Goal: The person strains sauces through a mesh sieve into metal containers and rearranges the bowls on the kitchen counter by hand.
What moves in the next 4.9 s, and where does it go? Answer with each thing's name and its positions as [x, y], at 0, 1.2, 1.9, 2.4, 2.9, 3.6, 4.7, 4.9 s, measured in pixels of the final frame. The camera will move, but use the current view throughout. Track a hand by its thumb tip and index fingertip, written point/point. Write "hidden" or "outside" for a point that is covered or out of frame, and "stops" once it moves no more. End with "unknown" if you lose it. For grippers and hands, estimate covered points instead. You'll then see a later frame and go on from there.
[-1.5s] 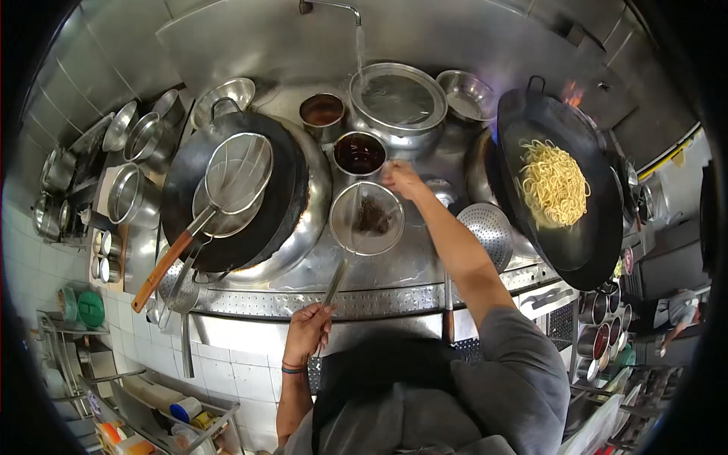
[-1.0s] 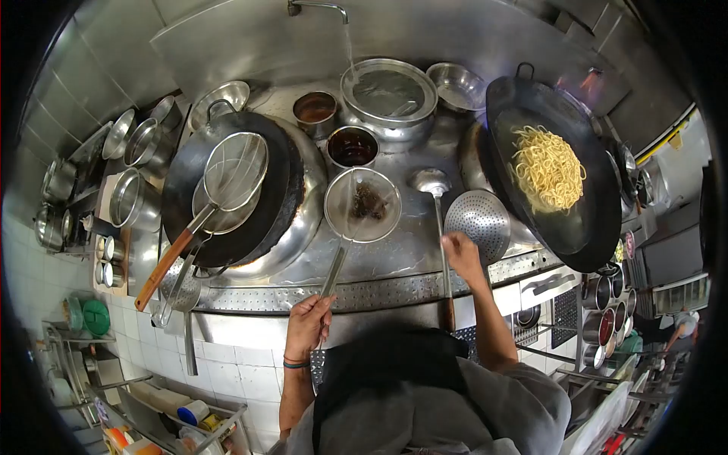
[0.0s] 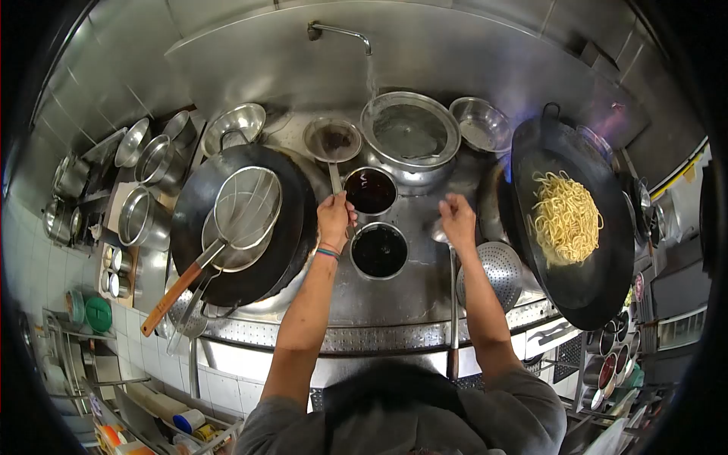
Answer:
fine mesh sieve with metal handle: [332, 142] [330, 148] [327, 129] [332, 125] [310, 129] [327, 133] [329, 157] [324, 150]
steel ladle with wooden grip: [453, 273] [453, 273] [453, 273] [453, 276] [477, 209] [428, 132] [436, 140] [455, 147]
left hand: [343, 192]/[347, 202] [329, 185]/[329, 197] [315, 181]/[315, 184] [316, 180]/[314, 180] [293, 185]/[292, 173] [288, 181]/[292, 172] [290, 229]/[295, 215] [289, 218]/[293, 205]
right hand: [441, 204]/[447, 198] [441, 195]/[439, 186] [470, 333]/[472, 331] [452, 350]/[461, 349] [468, 306]/[468, 295] [464, 146]/[452, 150] [472, 207]/[472, 200] [470, 198]/[472, 196]

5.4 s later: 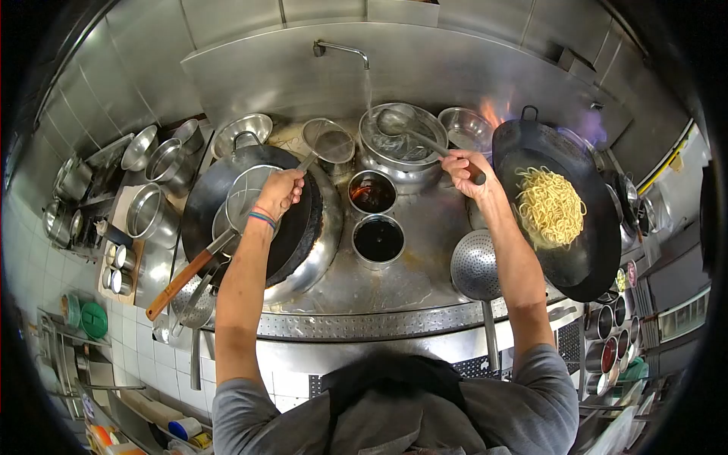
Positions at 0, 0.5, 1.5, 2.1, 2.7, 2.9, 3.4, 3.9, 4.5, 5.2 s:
fine mesh sieve with metal handle: [326, 142] [325, 140] [321, 101] [320, 131] [341, 146] [342, 121] [361, 150] [389, 245] [362, 267] [635, 195]
steel ladle with wooden grip: [420, 136] [377, 135] [467, 247] [457, 273] [453, 270] [449, 270] [452, 286] stops
left hand: [303, 172]/[298, 182] [306, 167]/[303, 177] [307, 160]/[303, 163] [308, 167]/[305, 171] [323, 181]/[320, 182] [324, 193]/[328, 193] [398, 274]/[393, 258] [408, 291]/[421, 304] [404, 331]/[415, 348] [541, 362]/[545, 320]
right hand: [452, 152]/[447, 155] [408, 180]/[403, 167] [469, 330]/[481, 303] [458, 345]/[467, 320] [454, 338]/[462, 314] [453, 337]/[459, 315] [434, 314]/[422, 302] [440, 343]/[432, 352] [429, 363]/[421, 372] [601, 358]/[593, 349]

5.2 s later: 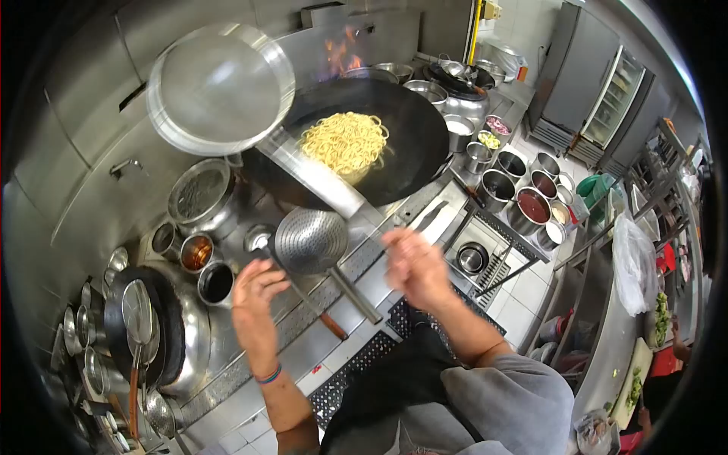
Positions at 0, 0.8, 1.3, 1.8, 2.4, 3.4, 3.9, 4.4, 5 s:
fine mesh sieve with metal handle: [225, 96] [402, 68] [387, 70] hidden hidden hidden hidden hidden hidden
steel container of black sauce: [217, 284] [217, 284] [217, 284] [217, 284] [217, 284] [219, 285] [221, 299] [252, 318] [260, 317]
left hand: [230, 306]/[251, 263] [269, 373]/[267, 376] [307, 418]/[302, 419] [266, 366]/[264, 365] [272, 315]/[275, 313] [215, 298]/[217, 301] [210, 313]/[212, 317] [241, 334]/[243, 341] [247, 332]/[248, 329]
right hand: [406, 240]/[387, 239] [422, 62]/[419, 65] [406, 57]/[404, 59] [448, 71]/[440, 73] [456, 194]/[451, 194] [429, 283]/[425, 283] [387, 294]/[384, 294] [261, 293]/[260, 288] [244, 299]/[243, 296]

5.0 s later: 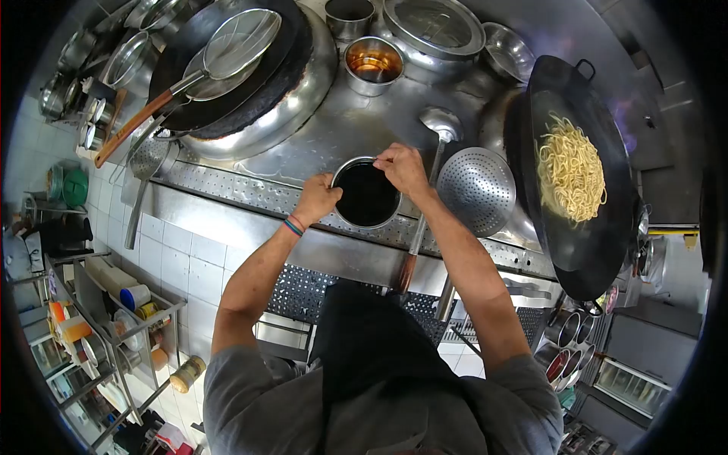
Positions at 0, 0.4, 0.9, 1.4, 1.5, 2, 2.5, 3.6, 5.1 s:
steel container of black sauce: [366, 192] [366, 194] [366, 194] [366, 194] [366, 194] [366, 194] [363, 195] [510, 312] [601, 326]
left hand: [338, 190]/[341, 186] [337, 192]/[340, 188] [338, 193]/[333, 195] [337, 193]/[335, 194] [338, 193]/[337, 195] [337, 192]/[334, 195] [333, 190]/[328, 195] [513, 316]/[509, 315] [604, 321]/[603, 319]
right hand: [377, 163]/[379, 158] [370, 145]/[372, 143] [395, 143]/[388, 131] [395, 166]/[397, 151] [376, 169]/[383, 150] [392, 133]/[401, 128] [470, 241]/[480, 226] outside outside

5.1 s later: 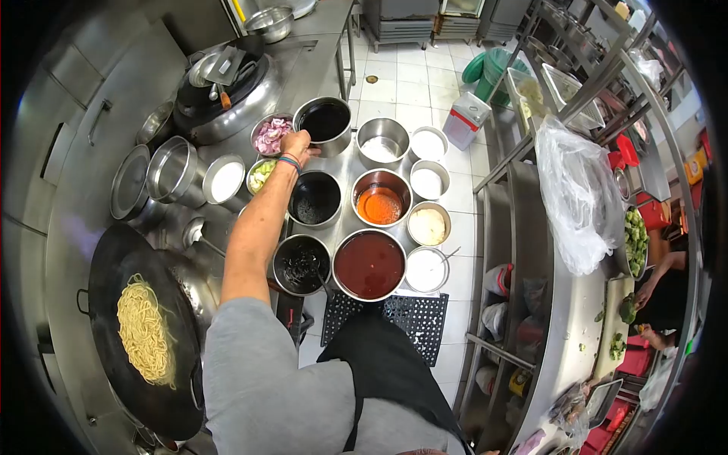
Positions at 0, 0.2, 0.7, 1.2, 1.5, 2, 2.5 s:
steel container of black sauce: [324, 125] [327, 131] [327, 139] stops
left hand: [307, 136]/[308, 133] [309, 144]/[309, 140] [313, 148]/[315, 146] [311, 147]/[312, 152] [311, 147]/[311, 149] [309, 146]/[311, 148] [306, 148]/[308, 154]
right hand: outside/[506, 454] outside/[501, 450] [498, 438]/[505, 437] [497, 424]/[497, 428] [493, 421]/[492, 426] [481, 424]/[479, 428] [475, 416]/[473, 421]

